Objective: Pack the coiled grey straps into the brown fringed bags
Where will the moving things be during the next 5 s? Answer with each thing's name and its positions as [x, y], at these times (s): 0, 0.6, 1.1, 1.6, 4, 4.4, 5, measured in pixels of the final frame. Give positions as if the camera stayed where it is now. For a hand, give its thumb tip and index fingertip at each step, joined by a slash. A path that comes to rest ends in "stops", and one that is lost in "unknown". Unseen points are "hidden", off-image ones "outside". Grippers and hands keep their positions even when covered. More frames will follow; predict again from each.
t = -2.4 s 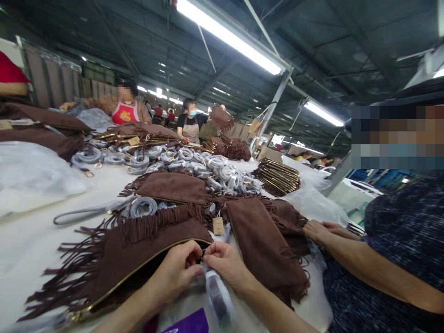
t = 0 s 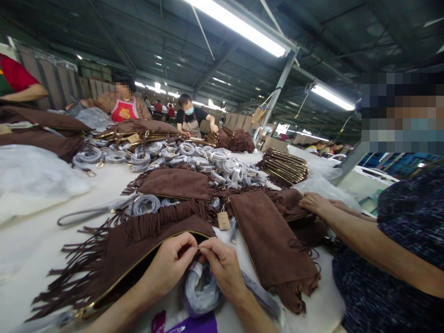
brown fringed bag: [142, 248] [144, 247] [157, 244] [157, 251] [114, 249] [161, 193] [232, 188]
coiled grey strap: [201, 290] [200, 285] [195, 278] hidden hidden hidden hidden
left hand: [196, 247]/[196, 257] [196, 246]/[198, 255] [133, 272]/[142, 271] [135, 288]/[146, 291] unknown
right hand: [202, 247]/[197, 256] [201, 246]/[194, 253] [201, 304]/[198, 293] [168, 266]/[157, 256] [158, 285]/[163, 236] [213, 189]/[213, 187] [235, 199]/[232, 195]

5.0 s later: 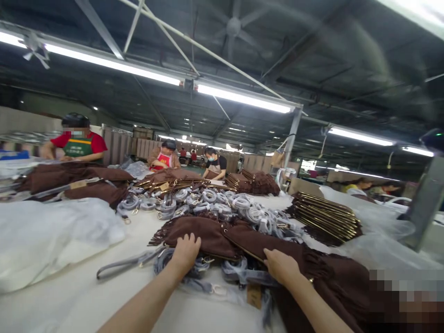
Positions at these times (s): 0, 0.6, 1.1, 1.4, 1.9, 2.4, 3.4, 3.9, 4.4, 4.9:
brown fringed bag: [264, 246] [267, 257] stops
brown fringed bag: [198, 236] [161, 261] outside [166, 322] [168, 311] [159, 306] stops
coiled grey strap: hidden hidden hidden hidden hidden hidden hidden [177, 251] [177, 251] [183, 245]
thin plastic tag fastener: hidden hidden hidden hidden hidden hidden [134, 316] outside [217, 328] [229, 279]
left hand: [193, 252]/[200, 244] [141, 254]/[147, 258] outside outside outside outside outside outside unknown
right hand: [269, 262]/[265, 255] [203, 310]/[193, 304] outside outside unknown

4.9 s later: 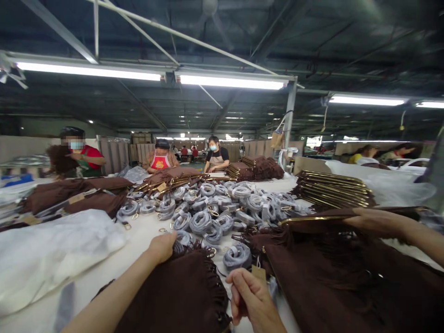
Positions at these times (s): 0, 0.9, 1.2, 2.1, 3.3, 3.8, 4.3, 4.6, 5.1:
coiled grey strap: [180, 242] outside outside outside outside outside outside outside outside
thin plastic tag fastener: [223, 273] outside [173, 322] [223, 285] hidden hidden hidden hidden hidden
left hand: [168, 242]/[176, 238] outside/[71, 319] outside outside [130, 305]/[157, 305] outside [131, 325]/[163, 316] outside/[173, 327] outside
right hand: [234, 272]/[227, 283] [175, 273]/[171, 287] outside [237, 273]/[233, 285] outside outside/[165, 303] outside outside outside

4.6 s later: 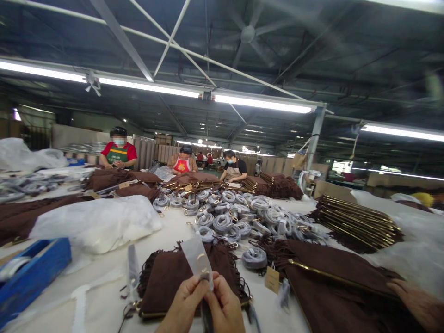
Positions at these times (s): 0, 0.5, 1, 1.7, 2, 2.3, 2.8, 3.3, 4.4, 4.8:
coiled grey strap: [206, 303] [206, 309] [206, 310] [205, 310] [207, 312] [206, 317] [207, 326] [212, 318] [241, 297] [252, 317]
left hand: [208, 280]/[218, 280] [207, 287]/[214, 289] [201, 272]/[213, 272] [194, 265]/[206, 265] [205, 281]/[212, 276] [206, 278]/[212, 281] [219, 294]/[221, 304] [229, 274]/[228, 296] [235, 276]/[244, 270] [262, 291]/[270, 295]
right hand: [205, 288]/[201, 292] [204, 293]/[198, 282] [204, 287]/[199, 296] [203, 291]/[197, 297] [204, 286]/[199, 287] [216, 275]/[212, 278] [220, 233]/[221, 243] [225, 231]/[228, 243] [243, 265]/[239, 284] [261, 274]/[260, 289]

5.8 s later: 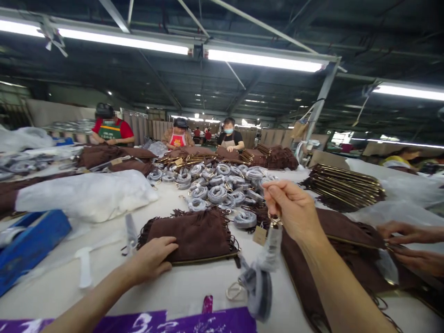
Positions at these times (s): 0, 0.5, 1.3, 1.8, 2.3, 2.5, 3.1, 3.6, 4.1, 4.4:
brown fringed bag: [191, 237] [186, 235] [183, 232] [187, 236] [189, 234] [190, 233] [188, 234] [186, 237] stops
coiled grey strap: [258, 289] [267, 284] [256, 279] [234, 271] [233, 265] [233, 267] [226, 263] [195, 264] [224, 265] [182, 254]
left hand: [169, 263]/[180, 248] [175, 228]/[172, 238] [148, 239]/[154, 238] [154, 233]/[162, 227] [158, 234]/[167, 223] [158, 233]/[167, 224] [155, 234]/[165, 229] [165, 234]/[167, 236] [162, 222]/[162, 228] [161, 214]/[162, 222]
right hand: [269, 189]/[264, 189] [190, 253]/[184, 263] [185, 248]/[184, 252] [163, 236]/[166, 239] [169, 232]/[168, 234] [169, 234]/[168, 231] [166, 237]/[166, 237] [166, 236]/[168, 237] [178, 235]/[168, 233] [167, 221]/[168, 221]

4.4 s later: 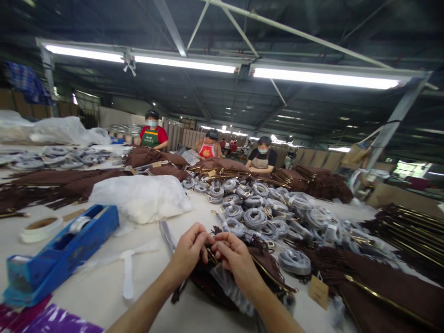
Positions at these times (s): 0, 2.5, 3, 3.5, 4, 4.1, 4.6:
brown fringed bag: [239, 273] [232, 255] [239, 260] stops
coiled grey strap: [232, 291] [221, 278] [233, 295] [234, 298] [233, 296] [231, 296] [230, 294]
left hand: [208, 232]/[207, 241] [221, 249]/[218, 249] [223, 253]/[218, 250] [224, 253]/[218, 251] [223, 253]/[217, 252] [223, 253]/[216, 253] [220, 255]/[224, 252]
right hand: [214, 242]/[213, 240] [226, 248]/[225, 259] [222, 249]/[221, 257] [221, 251]/[221, 261] [223, 255]/[221, 266] [222, 257]/[221, 268] [233, 274]/[228, 275]

